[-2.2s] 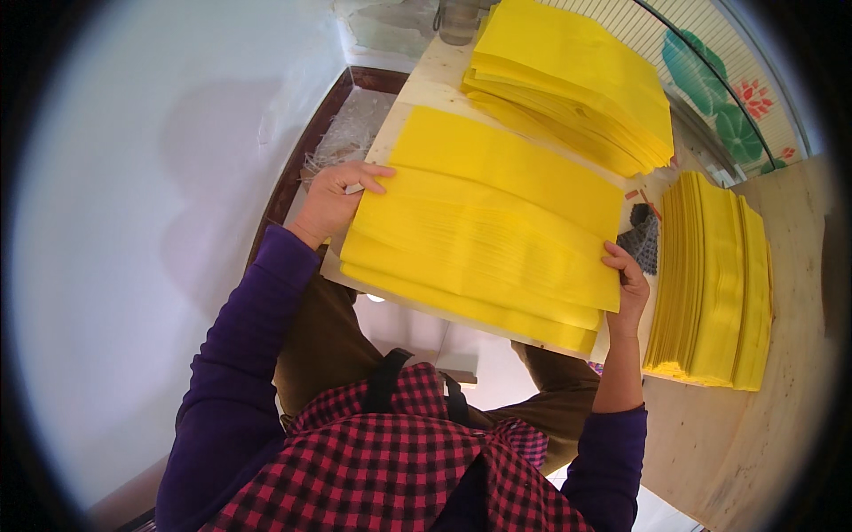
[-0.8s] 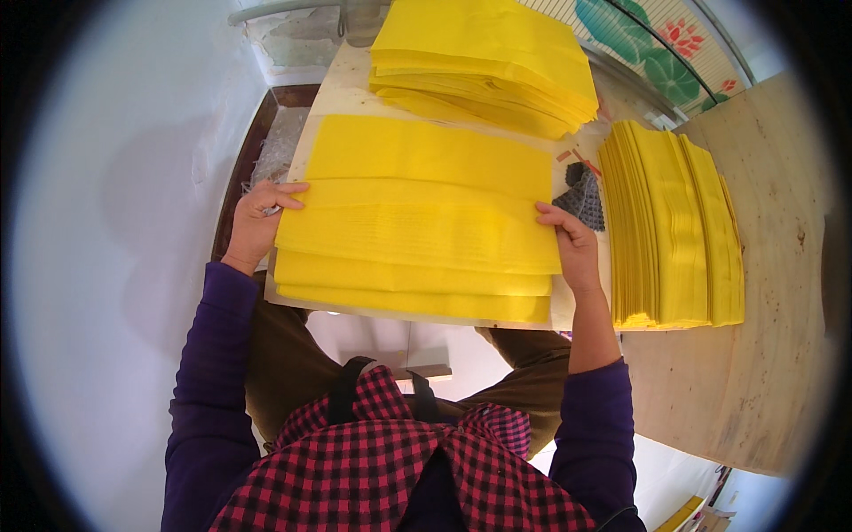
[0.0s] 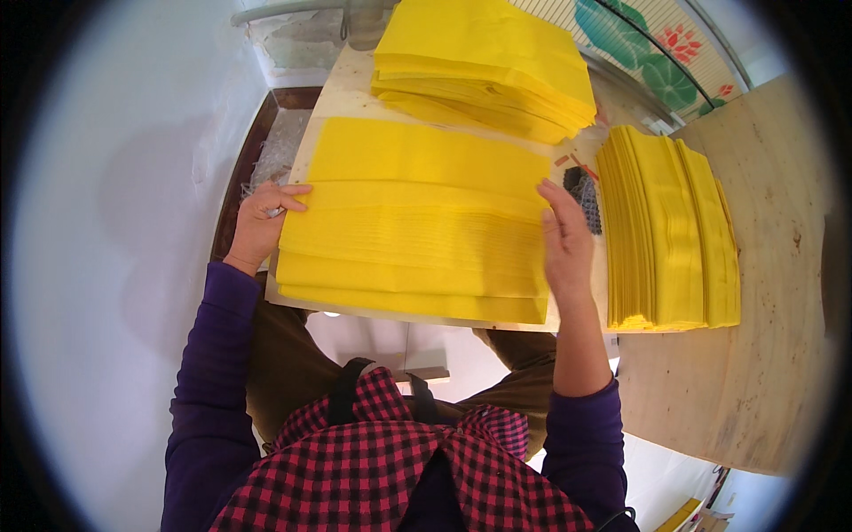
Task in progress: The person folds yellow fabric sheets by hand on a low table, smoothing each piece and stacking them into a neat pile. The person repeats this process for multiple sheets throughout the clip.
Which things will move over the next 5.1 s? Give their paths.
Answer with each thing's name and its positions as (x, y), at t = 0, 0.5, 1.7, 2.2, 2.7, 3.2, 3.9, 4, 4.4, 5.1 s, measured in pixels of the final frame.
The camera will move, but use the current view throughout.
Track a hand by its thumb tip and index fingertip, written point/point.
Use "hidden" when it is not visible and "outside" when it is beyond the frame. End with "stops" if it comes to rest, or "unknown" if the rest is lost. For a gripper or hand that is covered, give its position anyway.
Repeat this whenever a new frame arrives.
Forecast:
folded bundle of yellow sheets: (415, 229) (412, 229) (400, 224) (415, 235) (401, 240) (422, 236) (405, 236) (416, 239) stops
left hand: (299, 213)/(301, 208) (299, 213)/(301, 210) (498, 211)/(472, 177) (384, 207)/(346, 170) unknown
right hand: (544, 215)/(543, 190) (445, 227)/(484, 190) (461, 233)/(487, 197) (464, 225)/(494, 195) (382, 221)/(418, 184) (492, 226)/(533, 206) unknown

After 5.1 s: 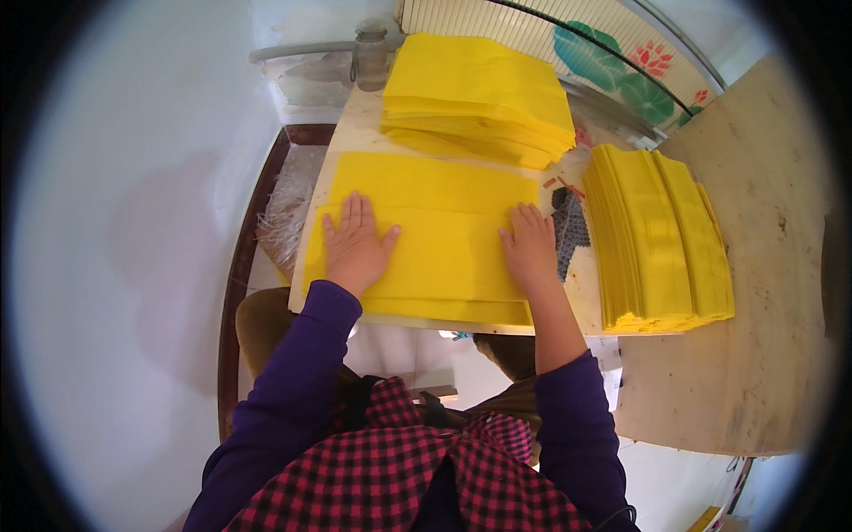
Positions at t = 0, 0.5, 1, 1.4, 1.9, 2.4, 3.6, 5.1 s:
folded bundle of yellow sheets: (426, 254) (426, 252) (448, 265) (477, 326) (562, 305) (726, 275) (717, 257) (724, 264)
right hand: (501, 231)/(516, 209) (510, 229)/(519, 218) (543, 232)/(542, 223) (584, 360)/(587, 348) (629, 385)/(632, 374) (728, 353)/(729, 347) (732, 292)/(730, 292) (731, 315)/(736, 310)

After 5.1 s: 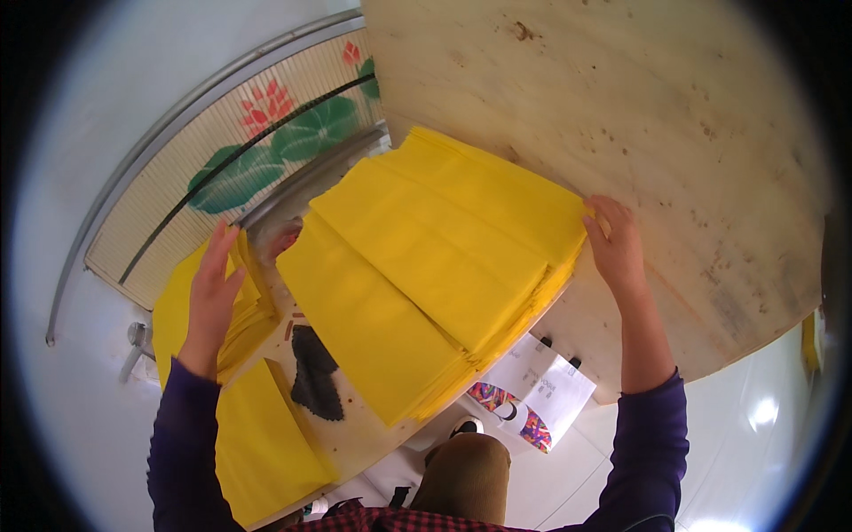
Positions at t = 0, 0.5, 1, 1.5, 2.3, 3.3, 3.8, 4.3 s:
folded bundle of yellow sheets: (499, 193) (475, 180) stops
flat stack of yellow sheets: (264, 446) (264, 446) (264, 446) (264, 446) (264, 446) (264, 446) (239, 466) (244, 461)
dark grey cloth: (315, 374) (315, 374) (315, 374) (315, 374) (320, 354) (318, 399) (288, 413) (288, 413)
left hand: (238, 274)/(237, 229) (202, 442)/(192, 418) (213, 457)/(205, 436) (209, 474)/(198, 455) (229, 521)/(215, 508) (229, 522)/(223, 513) (223, 492)/(223, 488) (223, 493)/(221, 486)
right hand: (590, 219)/(591, 203) (470, 152)/(481, 132) (462, 181)/(471, 161) (457, 146)/(456, 129) (348, 390)/(336, 375) (357, 426)/(361, 421) (300, 440)/(300, 432) (302, 416)/(300, 405)

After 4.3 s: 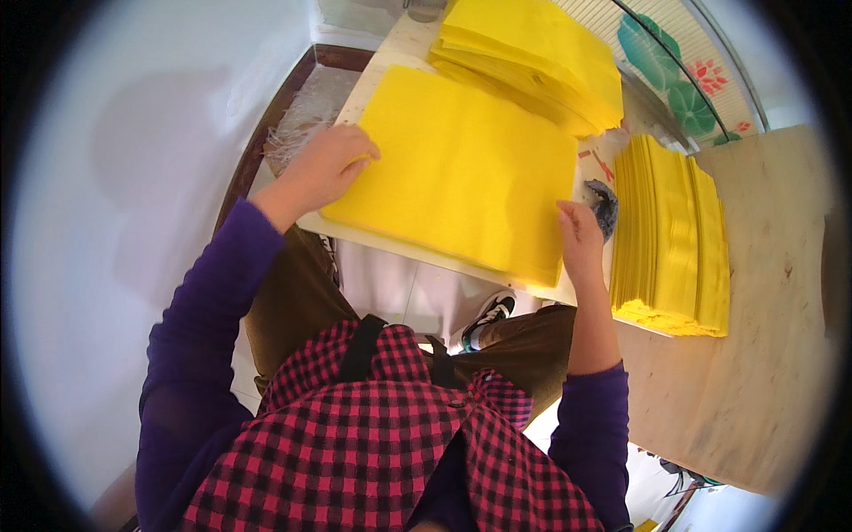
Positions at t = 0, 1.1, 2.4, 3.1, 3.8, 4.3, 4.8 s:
left hand: (356, 165)/(369, 157) (361, 169)/(367, 167) (366, 139)/(371, 137) (334, 178)/(343, 163) (333, 169)/(345, 156) (336, 171)/(341, 164) (334, 168)/(339, 164)
right hand: (562, 216)/(562, 206) (557, 225)/(556, 215) (549, 203)/(549, 194) (554, 251)/(557, 238) stops

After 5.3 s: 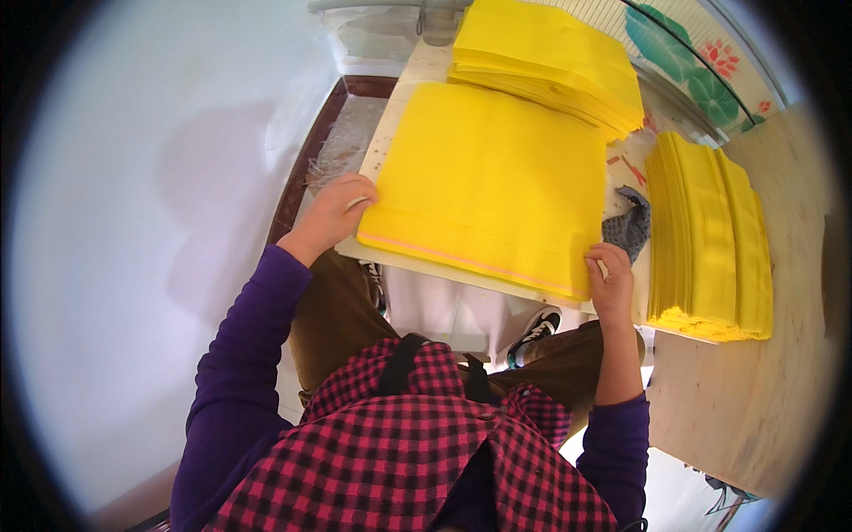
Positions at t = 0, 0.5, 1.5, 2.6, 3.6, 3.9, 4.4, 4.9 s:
thin pink paper strip: (466, 262) (473, 264) (475, 265) (491, 273) stops
left hand: (367, 203)/(370, 197) (364, 204)/(367, 198) (373, 194)/(377, 170) (360, 191)/(363, 161) (565, 246)/(587, 232) (559, 254)/(578, 235) stops
right hand: (590, 261)/(592, 256) (591, 264)/(591, 248) (597, 259)/(597, 244) outside (619, 291)/(622, 273) (568, 283)/(580, 256) (574, 291)/(584, 255) (576, 282)/(587, 252)

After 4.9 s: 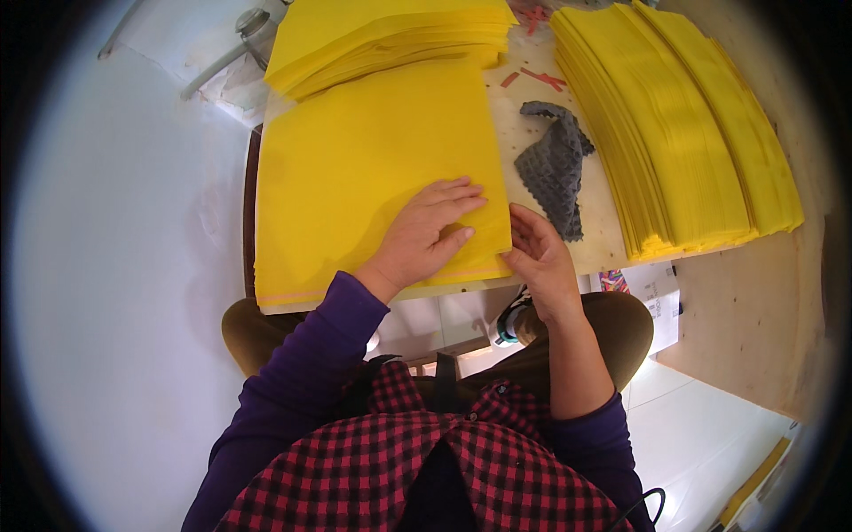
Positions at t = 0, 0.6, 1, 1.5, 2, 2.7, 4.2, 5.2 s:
left hand: (469, 232)/(483, 202) (468, 225)/(482, 199) (470, 234)/(478, 198) (462, 221)/(470, 195) (459, 220)/(466, 185) (459, 223)/(467, 189) (459, 222)/(465, 184) (458, 224)/(469, 197)
right hand: (503, 252)/(511, 206) (505, 248)/(512, 203) (492, 212)/(489, 200) (556, 205)/(560, 192) (559, 193)/(564, 193) (505, 252)/(508, 237) (506, 258)/(510, 248) (496, 242)/(498, 238)

